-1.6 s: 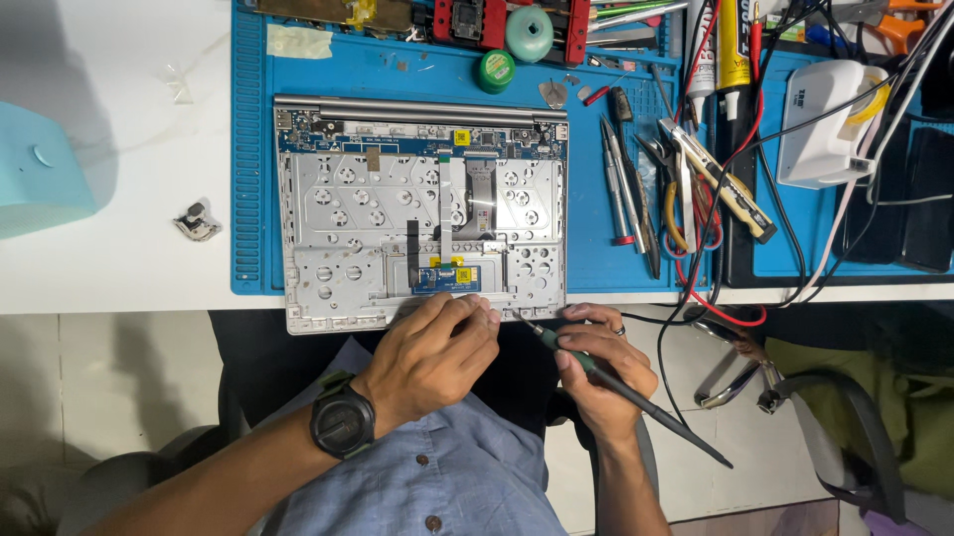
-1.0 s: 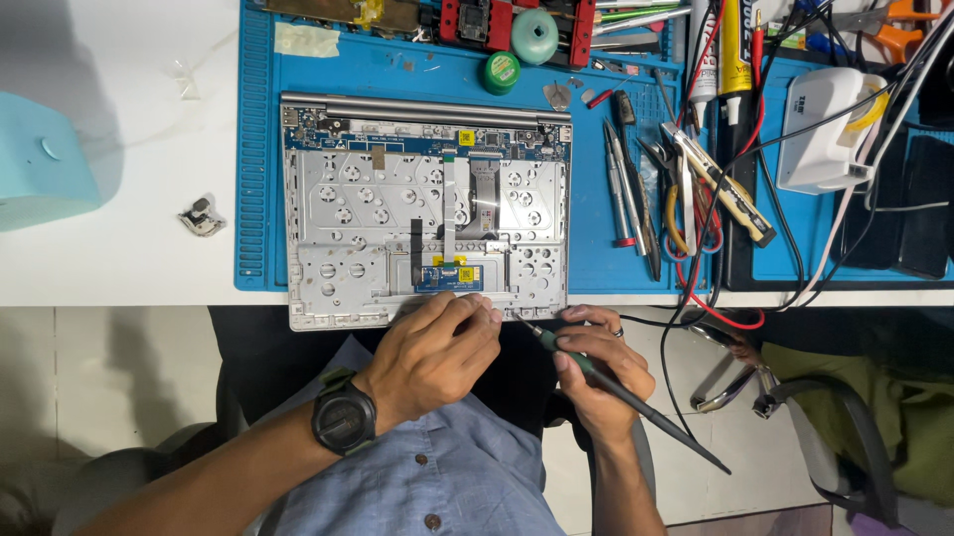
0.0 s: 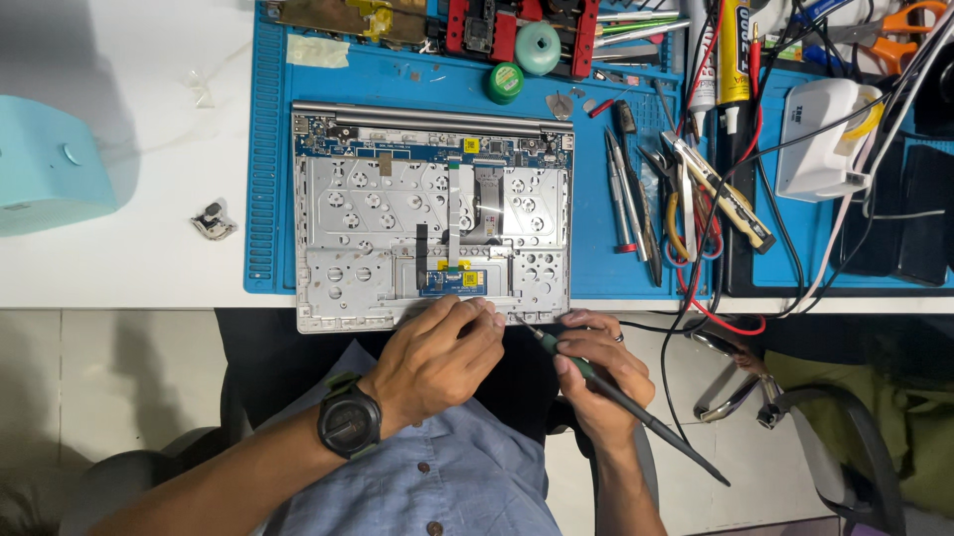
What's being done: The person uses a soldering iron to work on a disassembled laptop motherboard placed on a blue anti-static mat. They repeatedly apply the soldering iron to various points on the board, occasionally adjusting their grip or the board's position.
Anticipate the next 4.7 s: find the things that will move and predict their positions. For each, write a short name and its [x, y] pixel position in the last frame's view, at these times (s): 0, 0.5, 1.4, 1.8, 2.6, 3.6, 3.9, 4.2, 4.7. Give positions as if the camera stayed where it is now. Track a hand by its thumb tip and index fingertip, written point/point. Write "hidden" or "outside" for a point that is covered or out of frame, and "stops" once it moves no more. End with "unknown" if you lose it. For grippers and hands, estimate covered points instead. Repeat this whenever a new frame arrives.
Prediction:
right hand: [555, 357]/[563, 349] [571, 355]/[574, 349] [561, 365]/[555, 370] stops

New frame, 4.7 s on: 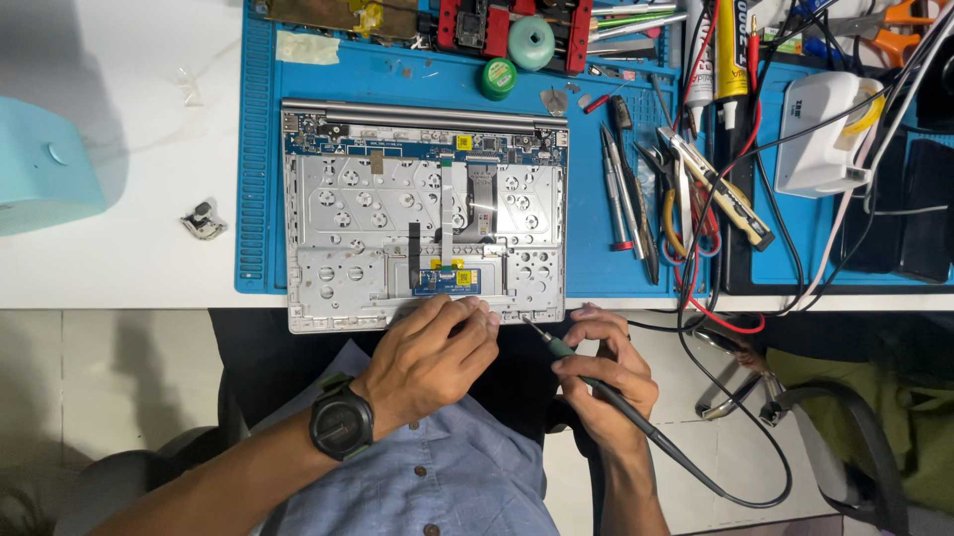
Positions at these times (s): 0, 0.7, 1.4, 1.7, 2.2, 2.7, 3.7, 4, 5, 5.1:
soldering iron with green grip: [599, 387] [599, 386] [604, 383] [598, 386] [601, 385] [601, 385] [606, 388] [619, 386] [702, 378] [679, 387]
left hand: [490, 311]/[486, 331] [493, 314]/[486, 336] [490, 311]/[486, 335] [489, 311]/[489, 330] [490, 330]/[515, 309] [490, 329]/[515, 311] [487, 322]/[521, 313] [496, 332]/[531, 315] [482, 324]/[513, 316] [483, 327]/[514, 316]
right hand: [560, 358]/[556, 368] [557, 355]/[555, 363] [562, 358]/[559, 361] [563, 358]/[553, 368] [561, 359]/[557, 368] [558, 358]/[556, 366] [570, 367]/[566, 367] [577, 361]/[580, 352] [682, 354]/[687, 337] [657, 366]/[666, 328]

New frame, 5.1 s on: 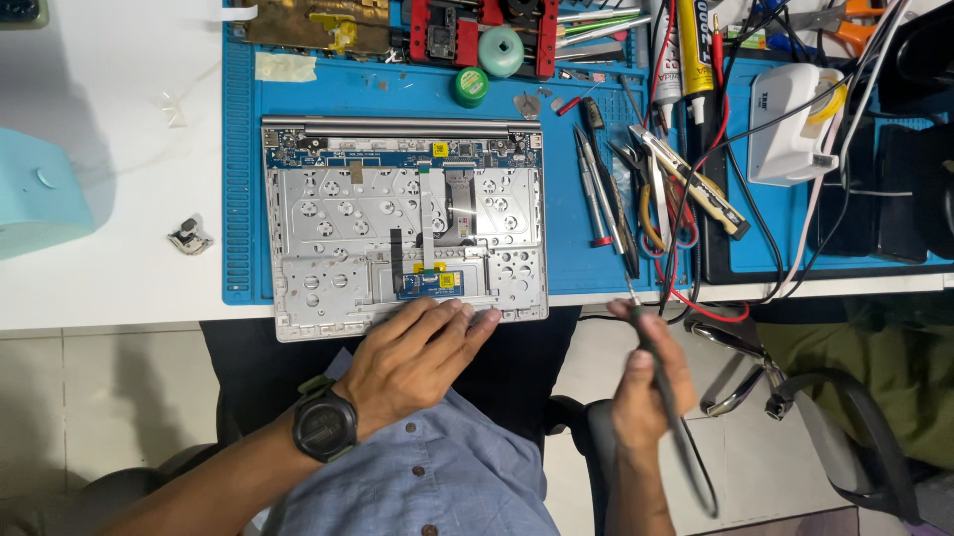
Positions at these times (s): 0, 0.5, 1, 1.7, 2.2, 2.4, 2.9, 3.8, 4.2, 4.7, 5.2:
soldering iron with green grip: [660, 375] [612, 384] [601, 375] [595, 375] [595, 377] [595, 377] [598, 376] [598, 376] [600, 376] [600, 376] [615, 378]
left hand: [464, 326]/[494, 314] [493, 329]/[514, 308] [508, 329]/[517, 305] [516, 326]/[514, 304] [517, 326]/[515, 304] [517, 326]/[516, 305] [517, 326]/[516, 305] [511, 329]/[518, 308] [510, 329]/[518, 306] [507, 322]/[523, 299] [503, 324]/[538, 296]
right hand: [638, 356]/[645, 319] [588, 357]/[583, 320] [559, 348]/[564, 335] [559, 347]/[555, 346] [558, 347]/[556, 346] [558, 349]/[555, 349] [559, 348]/[556, 347] [561, 346]/[557, 344] [562, 349]/[559, 347] [566, 355]/[565, 344] [576, 361]/[577, 349]

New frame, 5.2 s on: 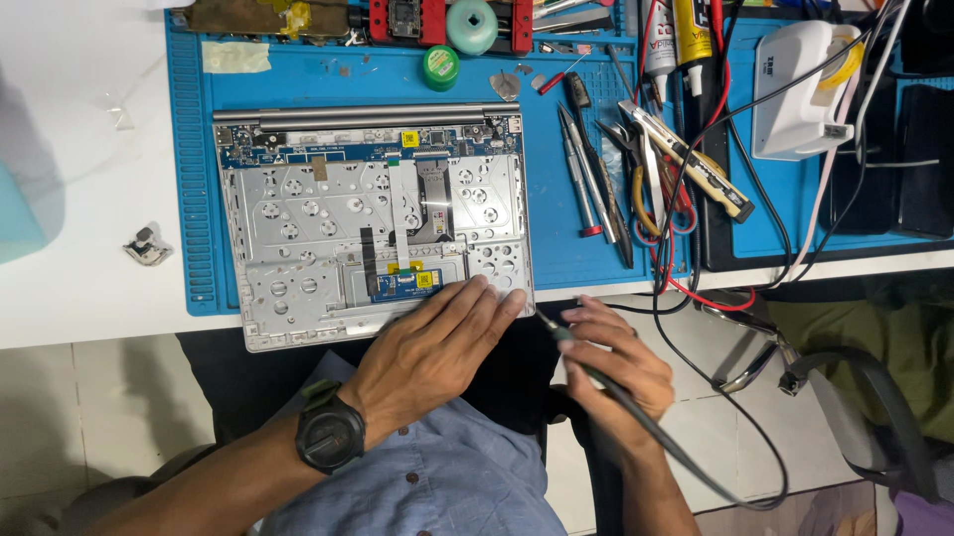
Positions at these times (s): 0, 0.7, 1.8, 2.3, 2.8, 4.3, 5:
soldering iron with green grip: [604, 381] [584, 366] [581, 365] [607, 364] [683, 373] [563, 364] [567, 357]
left hand: [483, 326]/[519, 295] [491, 328]/[515, 295] [487, 322]/[515, 289] [489, 323]/[516, 287] [505, 332]/[515, 291] [478, 317]/[482, 286] [477, 318]/[482, 287]
right hand: [562, 363]/[563, 350] [537, 327]/[541, 318] [542, 322]/[540, 320] [562, 336]/[562, 326] [655, 339]/[669, 326] [522, 323]/[518, 322] [523, 321]/[523, 317]

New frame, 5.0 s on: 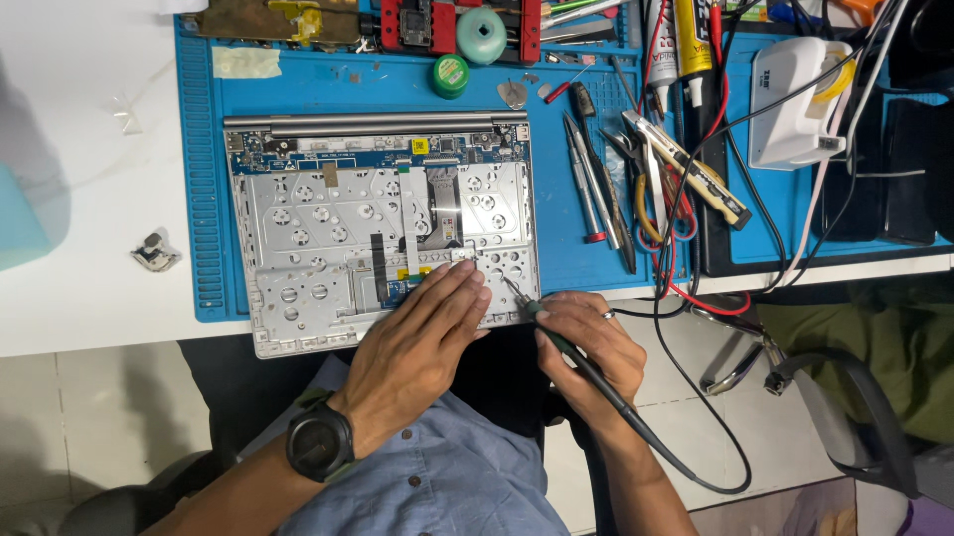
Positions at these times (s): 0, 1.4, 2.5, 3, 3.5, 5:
soldering iron with green grip: [577, 360] [556, 366] [562, 372] [632, 385] [598, 408] [587, 492]
small broken metal hinge fragment: [155, 253] [155, 253] [155, 253] [184, 258] [215, 264] [478, 376]
left hand: [487, 323]/[492, 292] [489, 324]/[489, 298] [477, 325]/[486, 292] [174, 256]/[144, 228] [205, 270]/[147, 234] [451, 383]/[459, 382]
right hand: [533, 326]/[533, 321] [522, 331]/[516, 331] [520, 331]/[510, 331] [605, 350]/[614, 332] [565, 371]/[585, 353] [542, 454]/[545, 438]

